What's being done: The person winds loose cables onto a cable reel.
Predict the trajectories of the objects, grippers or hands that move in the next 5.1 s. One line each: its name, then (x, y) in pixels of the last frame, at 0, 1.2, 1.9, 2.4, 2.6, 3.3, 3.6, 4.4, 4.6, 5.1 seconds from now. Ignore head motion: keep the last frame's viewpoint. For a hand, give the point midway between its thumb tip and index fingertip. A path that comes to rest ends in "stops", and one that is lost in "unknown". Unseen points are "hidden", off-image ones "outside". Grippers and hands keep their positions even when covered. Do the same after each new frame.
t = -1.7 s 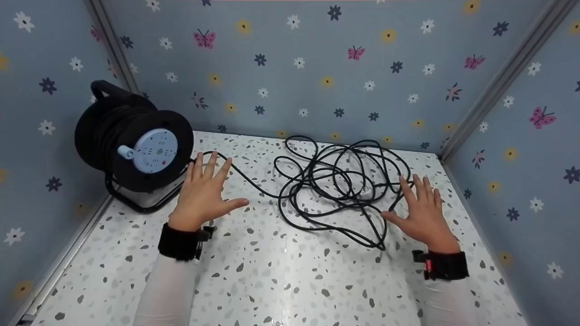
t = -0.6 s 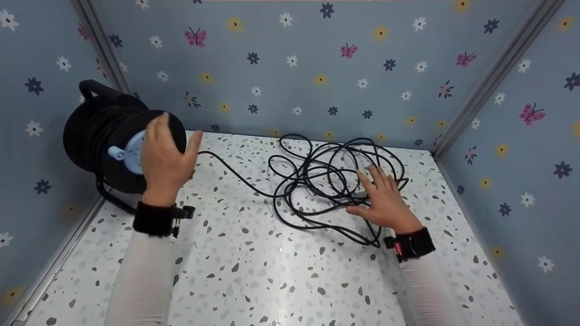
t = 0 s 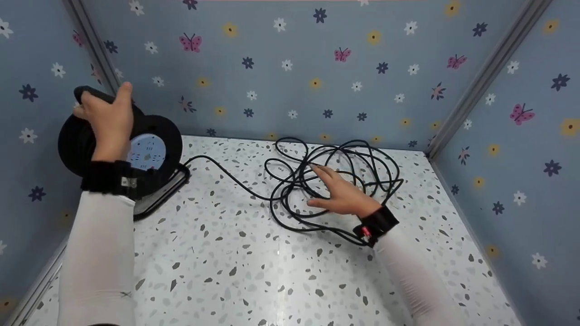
black cable reel with blue socket face: (131, 149) (147, 156) (177, 169) (209, 178) (219, 182) (234, 186) stops
loose black cable: (333, 183) (333, 183) (333, 183) (333, 183) (333, 183) (333, 183) (333, 183) (344, 182) (344, 183) (348, 181)
left hand: (96, 83) (119, 88) (158, 107) (193, 118) (207, 124) (229, 132) stops

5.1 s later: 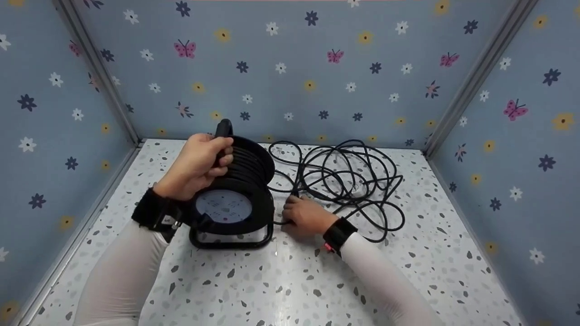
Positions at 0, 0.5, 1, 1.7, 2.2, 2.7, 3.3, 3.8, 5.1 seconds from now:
loose black cable: (341, 181) (368, 178) (380, 176) stops
left hand: (226, 137) (226, 136) (226, 137) (225, 137) (226, 139) (226, 138) (221, 136) (161, 178) (185, 194)
right hand: (280, 221) (330, 221) (343, 221) (291, 207) (318, 211) (320, 215) stops

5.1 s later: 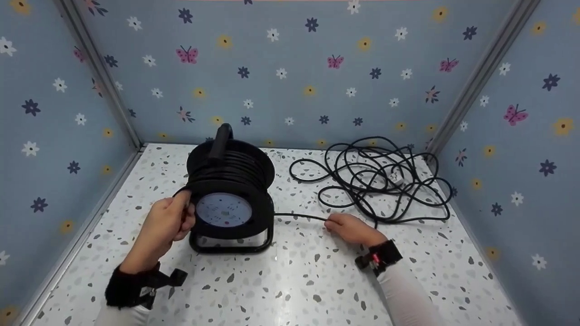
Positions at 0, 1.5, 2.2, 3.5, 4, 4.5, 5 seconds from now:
left hand: (185, 198) (267, 217) (262, 233) (250, 238) stops
right hand: (319, 222) (287, 218) (291, 217) (367, 216) (371, 212) (375, 210) (376, 211)

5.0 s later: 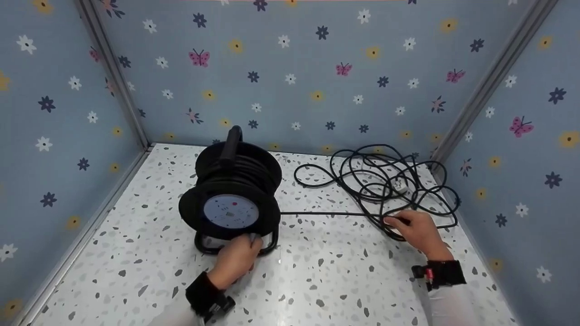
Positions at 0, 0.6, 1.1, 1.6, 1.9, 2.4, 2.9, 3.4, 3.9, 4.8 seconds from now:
left hand: (250, 240) (240, 244) (221, 242) (207, 238) (202, 232) (189, 217) (188, 205) (200, 195) (222, 192) (241, 200)
right hand: (381, 218) (376, 221) (365, 225) (352, 225) (344, 224) (331, 225) (316, 225) (298, 225) (282, 222) (282, 222)

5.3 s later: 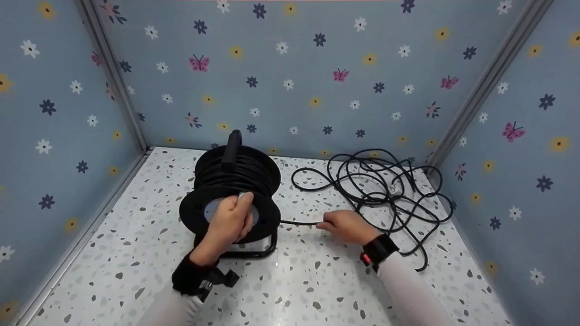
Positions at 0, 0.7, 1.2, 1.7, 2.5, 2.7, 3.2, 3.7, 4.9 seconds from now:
left hand: (243, 206) (247, 207) (251, 209) (264, 216) (267, 237) (262, 241) (251, 246) (244, 247) (223, 246)
right hand: (316, 223) (369, 219) (390, 222) (379, 221) (352, 223) (347, 223) (337, 225) (332, 228) (316, 234)

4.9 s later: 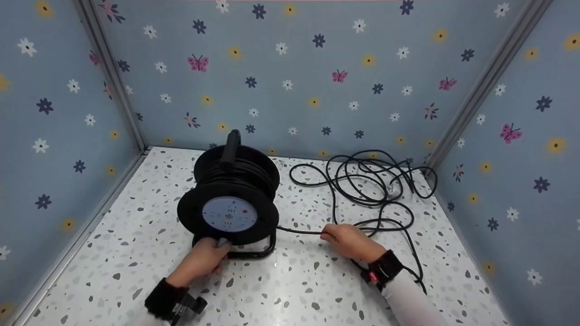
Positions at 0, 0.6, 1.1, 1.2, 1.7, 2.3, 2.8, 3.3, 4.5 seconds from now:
left hand: (222, 247) (219, 247) (222, 246) (221, 247) (222, 246) (221, 248) (224, 249) (225, 247) (200, 238)
right hand: (315, 234) (323, 229) (335, 219) (339, 217) (356, 210) (365, 219) (371, 203) (369, 203) (345, 231)

